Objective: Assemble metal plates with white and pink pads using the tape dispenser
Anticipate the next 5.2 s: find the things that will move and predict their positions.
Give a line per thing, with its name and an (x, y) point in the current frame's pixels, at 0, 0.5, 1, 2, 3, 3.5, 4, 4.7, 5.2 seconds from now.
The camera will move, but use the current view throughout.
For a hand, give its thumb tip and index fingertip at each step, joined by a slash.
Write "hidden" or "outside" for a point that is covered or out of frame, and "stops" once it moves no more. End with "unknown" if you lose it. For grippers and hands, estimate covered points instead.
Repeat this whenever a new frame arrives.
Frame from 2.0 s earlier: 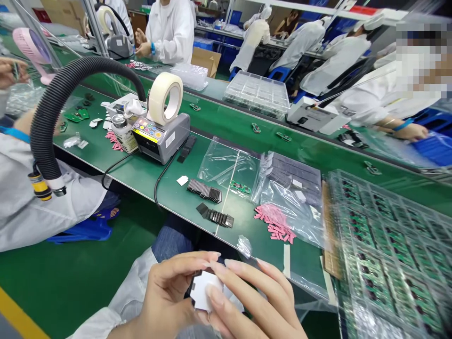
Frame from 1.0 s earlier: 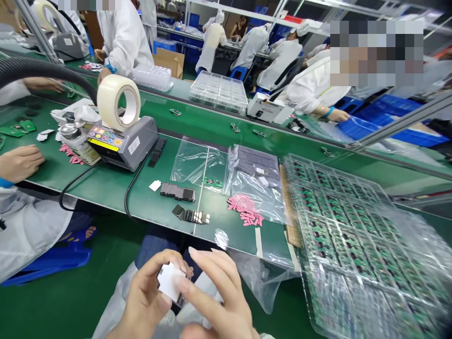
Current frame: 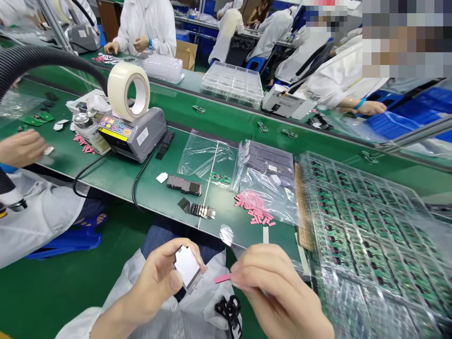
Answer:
white-backed metal display plate: (188, 266) (188, 273) (185, 271) (192, 290) (194, 284) (198, 271) (203, 276) (166, 268) (100, 245)
small pink pad strip: (222, 278) (203, 283) (191, 289) (197, 307) (200, 300) (208, 291) (216, 283) hidden hidden
left hand: (180, 274)/(197, 259) (178, 285)/(199, 267) (177, 283)/(199, 266) (185, 298)/(210, 279) (184, 296)/(204, 261) (195, 283)/(204, 251) (194, 288)/(203, 253) (164, 287)/(176, 263) (91, 260)/(87, 246)
right hand: (241, 269)/(234, 283) (228, 273)/(214, 281) (217, 271)/(203, 281) (185, 338)/(177, 262) outside/(193, 254) unknown

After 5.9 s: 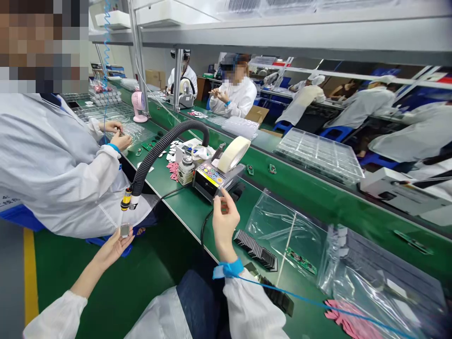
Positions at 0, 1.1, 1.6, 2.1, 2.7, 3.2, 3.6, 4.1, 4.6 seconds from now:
white-backed metal display plate: (125, 231) (193, 243) (185, 257) (184, 249) (182, 239) (196, 199) (193, 202) (192, 203) (178, 215)
small pink pad strip: hidden (194, 237) (186, 250) (184, 242) (181, 232) (197, 195) (194, 197) (193, 198) (179, 210)
long clear tape strip: hidden hidden hidden hidden hidden (188, 209) (188, 216) (166, 265) (166, 265)
left hand: (125, 228)/(128, 222) (187, 237)/(195, 237) (176, 251)/(186, 249) unknown
right hand: (217, 196)/(222, 187) (220, 196)/(216, 176) (208, 190)/(203, 193) (207, 187)/(204, 189) (208, 189)/(203, 192) (178, 213)/(175, 225) (193, 219)/(184, 219) (226, 198)/(221, 181) (228, 200)/(224, 180)

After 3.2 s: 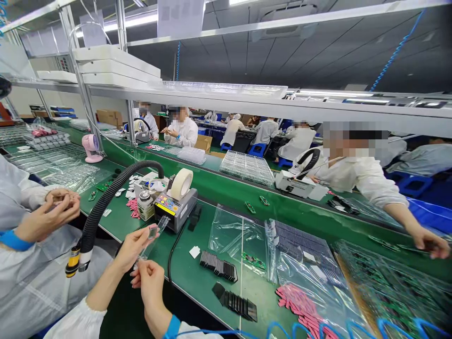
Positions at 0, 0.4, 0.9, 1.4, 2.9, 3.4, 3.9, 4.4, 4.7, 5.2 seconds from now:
white-backed metal display plate: (153, 232) (151, 236) (150, 237) (136, 255) (132, 289) (132, 301) (122, 312) (128, 306) (119, 310) (164, 322)
small pink pad strip: (153, 227) (151, 230) (150, 231) (137, 249) (132, 281) (133, 292) (123, 302) (128, 296) (119, 300) (163, 320)
long clear tape strip: (147, 245) (147, 253) (126, 323) (126, 323) (126, 323) (126, 323) (126, 323) (126, 323) (126, 323) hidden
short clear tape piece: hidden hidden hidden hidden hidden hidden hidden hidden (146, 241) (172, 301)
left hand: (148, 228)/(154, 225) (148, 233)/(154, 230) (147, 233)/(154, 229) (133, 251)/(140, 248) (125, 285)/(135, 279) (125, 296)/(138, 293) (114, 304)/(130, 298) (116, 302)/(130, 296) (111, 303)/(125, 297) (157, 322)/(169, 317)
right hand: (138, 252)/(136, 268) (152, 254)/(146, 257) (182, 222)/(175, 207) (184, 223)/(178, 206) (173, 237)/(170, 237) (162, 217)/(166, 218) (165, 219)/(168, 218) (152, 225)/(154, 224) (148, 239)/(149, 242) (174, 292)/(173, 296)

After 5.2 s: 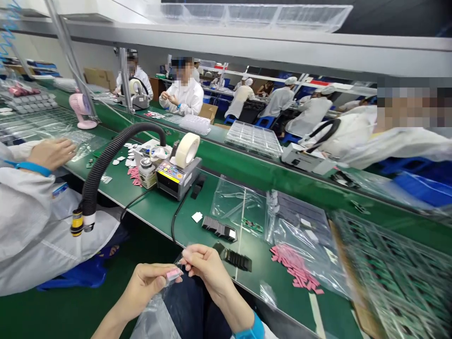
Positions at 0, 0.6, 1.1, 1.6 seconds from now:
white-backed metal display plate: (174, 275) (283, 322) (232, 321) (218, 326)
small pink pad strip: (172, 273) (283, 319) (231, 311) (218, 317)
short clear tape piece: (180, 258) (267, 296) hidden hidden
crinkled clear film scrap: (268, 294) (268, 294) (272, 298) (302, 306)
left hand: (167, 276)/(177, 271) (283, 324)/(288, 322) (228, 311)/(232, 308) (214, 315)/(216, 310)
right hand: (182, 251)/(180, 253) (272, 292)/(270, 290) (262, 322)/(270, 291) (309, 310)/(295, 293)

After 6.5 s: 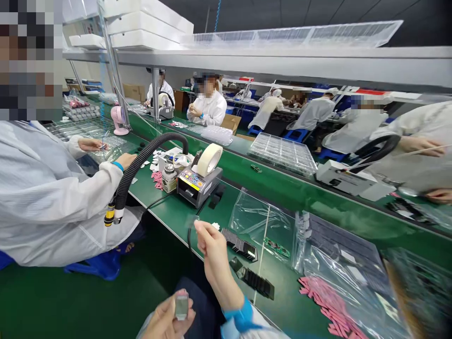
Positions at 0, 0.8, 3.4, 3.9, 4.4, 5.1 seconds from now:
white-backed metal display plate: (182, 306) (231, 297) hidden hidden (247, 334) outside
short clear tape piece: (191, 221) (250, 297) hidden hidden hidden hidden
left hand: (175, 294)/(183, 288) (224, 281)/(235, 281) unknown
right hand: (196, 217)/(195, 224) (258, 301)/(251, 310) unknown

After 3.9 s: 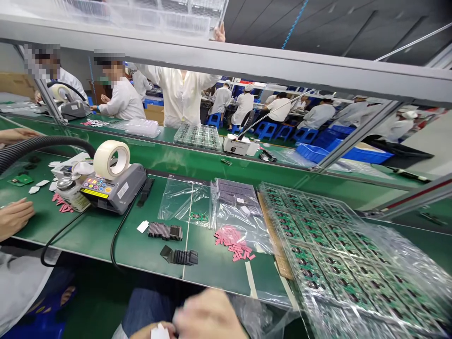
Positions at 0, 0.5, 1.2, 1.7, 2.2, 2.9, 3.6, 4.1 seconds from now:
white-backed metal display plate: hidden (149, 314) (149, 318) (147, 316) (146, 314) outside hidden hidden
small pink pad strip: hidden (153, 332) (152, 336) (150, 333) (149, 330) outside hidden hidden
narrow green circuit board: (200, 218) (197, 215) (199, 209) (199, 207) (196, 227) (179, 309) (170, 328) (172, 323)
right hand: (188, 303)/(183, 280) (201, 213)/(206, 213) (202, 212)/(205, 207) (198, 209)/(203, 210) (198, 229)/(194, 225) outside/(169, 272) outside/(152, 286) outside/(154, 284)

